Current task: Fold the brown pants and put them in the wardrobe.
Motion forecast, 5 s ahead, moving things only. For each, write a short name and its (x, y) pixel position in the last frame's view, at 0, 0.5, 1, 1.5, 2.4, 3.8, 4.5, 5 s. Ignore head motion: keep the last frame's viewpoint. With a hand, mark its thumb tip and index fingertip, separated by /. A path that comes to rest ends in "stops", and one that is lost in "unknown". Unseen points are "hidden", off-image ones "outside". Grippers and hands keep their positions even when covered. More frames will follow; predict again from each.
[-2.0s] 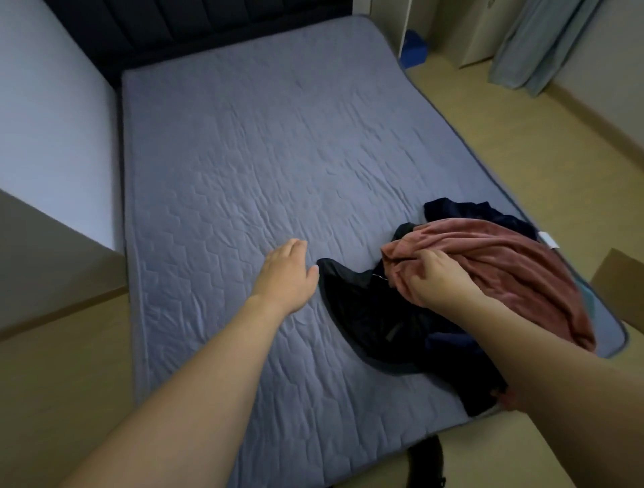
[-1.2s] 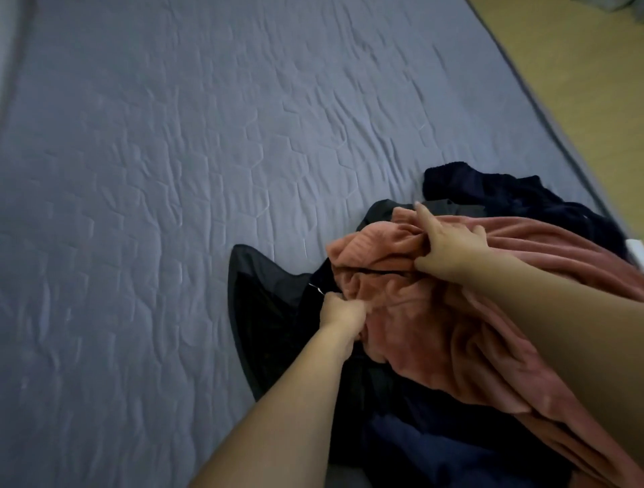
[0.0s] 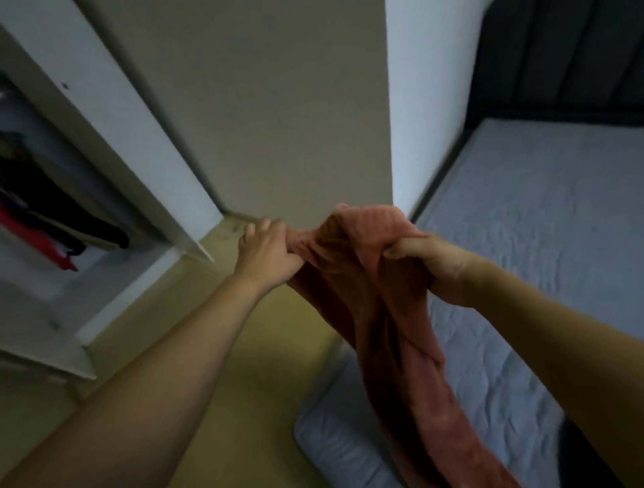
brown fleece pants: (392, 322) outside hidden hidden (351, 159) hidden hidden hidden
left hand: (298, 248)/(284, 239) outside outside unknown
right hand: (382, 259)/(368, 251) outside outside unknown

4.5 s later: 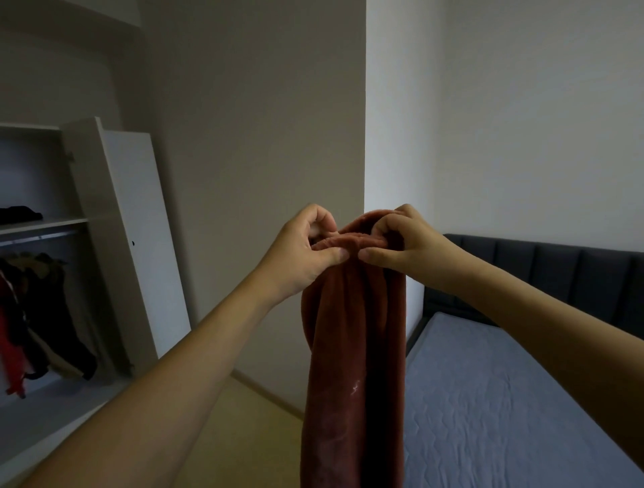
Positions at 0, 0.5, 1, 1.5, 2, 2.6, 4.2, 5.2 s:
brown fleece pants: (354, 357) (375, 372) (286, 423) (357, 426) outside outside outside outside
left hand: (350, 247)/(338, 230) (349, 268)/(328, 231) (268, 274)/(270, 268) (383, 315)/(393, 316) (439, 474)/(451, 459) outside (415, 469)/(405, 470) outside
right hand: (357, 250)/(370, 244) (394, 242)/(408, 256) (297, 307)/(315, 314) (420, 340)/(416, 354) outside outside outside outside

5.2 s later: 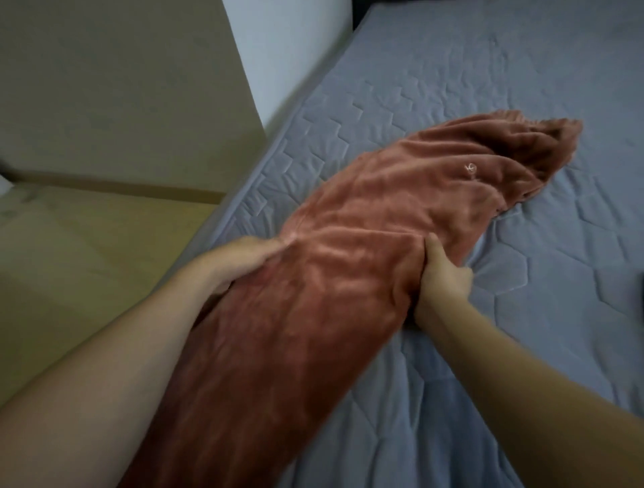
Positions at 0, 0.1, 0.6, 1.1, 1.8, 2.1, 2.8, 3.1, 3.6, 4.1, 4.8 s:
brown fleece pants: (342, 272) (338, 276) (324, 264) (307, 269) (297, 266) (286, 275) (336, 190) (404, 189) (425, 234) (435, 222) (441, 207)
left hand: (302, 239)/(291, 269) (281, 311)/(275, 319) (148, 403)/(123, 379) (62, 392)/(58, 408) (72, 419)/(32, 457) (55, 444)/outside outside (296, 233)/(304, 223) (373, 246)/(374, 239) (422, 162)/(390, 165) (500, 114)/(483, 120)
right hand: (429, 231)/(438, 256) (397, 256)/(401, 277) (283, 362)/(339, 373) (196, 424)/(207, 414) outside outside outside (354, 381)/(373, 317) (470, 245)/(472, 230) (502, 156)/(530, 176) (478, 209)/(491, 226)

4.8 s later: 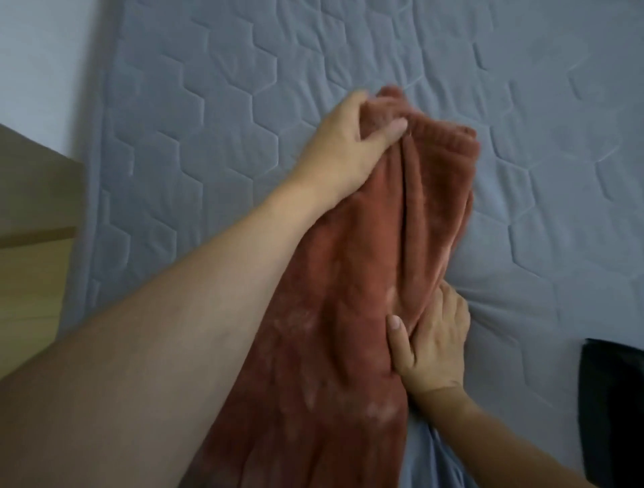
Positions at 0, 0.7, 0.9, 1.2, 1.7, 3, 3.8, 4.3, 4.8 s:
brown fleece pants: (347, 292) (336, 306) (337, 306) (344, 371) outside (354, 446) hidden hidden hidden
left hand: (399, 122)/(378, 118) (254, 382)/(251, 357) (252, 365)/(249, 353) (261, 461)/(251, 436) outside (270, 418)/(299, 396) unknown
right hand: (392, 301)/(414, 278) (388, 305)/(413, 274) (417, 329)/(442, 283) outside/(384, 450) outside (398, 399)/(395, 390) unknown

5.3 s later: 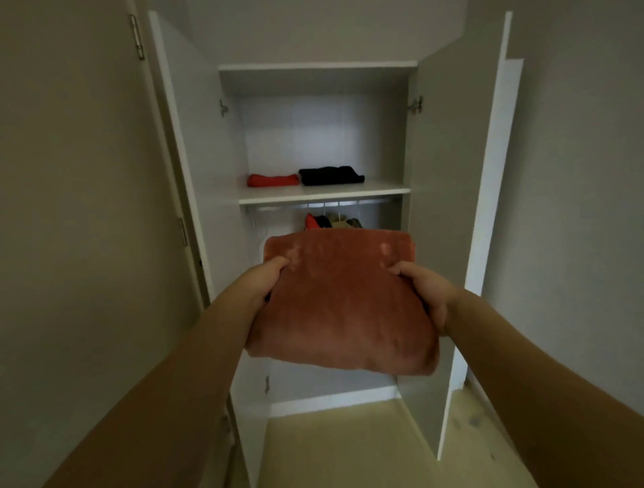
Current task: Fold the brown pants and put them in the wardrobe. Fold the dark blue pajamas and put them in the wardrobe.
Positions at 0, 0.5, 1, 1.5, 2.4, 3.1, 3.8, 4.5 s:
brown fleece pants: (342, 300) (344, 197) (329, 154) (328, 143) (331, 167) (327, 157) hidden hidden
left hand: (293, 261)/(299, 275) (320, 180)/(322, 188) (310, 144)/(313, 149) (314, 136)/(315, 141) (315, 161)/(312, 162) (362, 168)/(362, 162) (428, 244)/(434, 234) (607, 412)/(628, 399)
right hand: (387, 271)/(372, 284) (370, 185)/(364, 192) (347, 141)/(343, 150) (342, 129)/(339, 139) (346, 155)/(349, 162) (379, 175)/(390, 167) (446, 272)/(469, 265) outside

